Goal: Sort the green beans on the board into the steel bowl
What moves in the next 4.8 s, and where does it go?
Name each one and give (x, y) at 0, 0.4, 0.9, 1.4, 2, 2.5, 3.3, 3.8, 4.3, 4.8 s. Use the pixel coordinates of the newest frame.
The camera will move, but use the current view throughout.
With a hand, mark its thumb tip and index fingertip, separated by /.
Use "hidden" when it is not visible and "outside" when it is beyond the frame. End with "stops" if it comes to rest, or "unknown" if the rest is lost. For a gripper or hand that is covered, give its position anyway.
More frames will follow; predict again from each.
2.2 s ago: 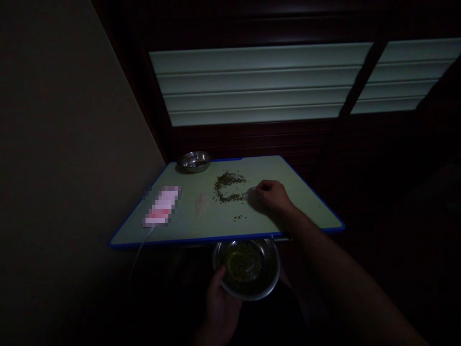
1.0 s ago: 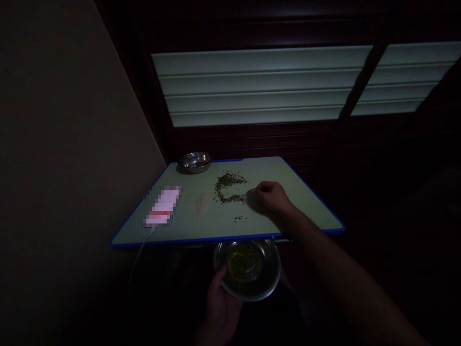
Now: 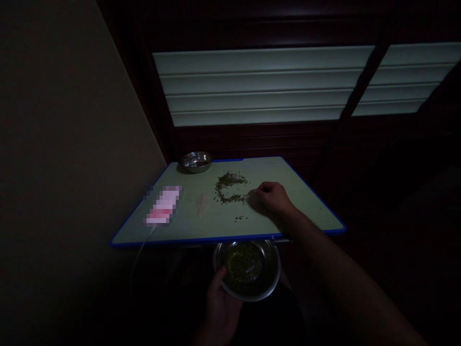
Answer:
small clear plastic scraper: (251, 195) (250, 196) (252, 193) (250, 194) (248, 195) (247, 195) (247, 195) (245, 195) stops
right hand: (258, 192)/(257, 195) (254, 193)/(255, 196) (257, 190)/(256, 194) (255, 192)/(254, 195) (252, 193)/(253, 196) (253, 192)/(253, 196) (252, 192)/(252, 196) (250, 193)/(250, 196) (247, 195)/(247, 197) (246, 196)/(247, 198)

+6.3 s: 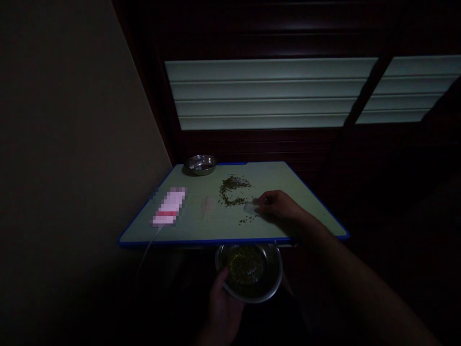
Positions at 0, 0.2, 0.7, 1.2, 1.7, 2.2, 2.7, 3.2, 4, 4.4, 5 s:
small clear plastic scraper: (251, 207) (246, 210) (237, 228) (238, 206) (248, 194) (244, 199) (249, 200) (251, 201) (250, 200) (249, 200) (247, 208)
right hand: (257, 211)/(258, 206) (254, 215)/(252, 207) (244, 230)/(242, 223) (248, 207)/(250, 205) (255, 193)/(254, 196) (250, 200)/(248, 200) (254, 200)/(255, 201) (255, 201)/(257, 203) (255, 202)/(256, 203) (254, 202)/(256, 203) (252, 208)/(253, 208)

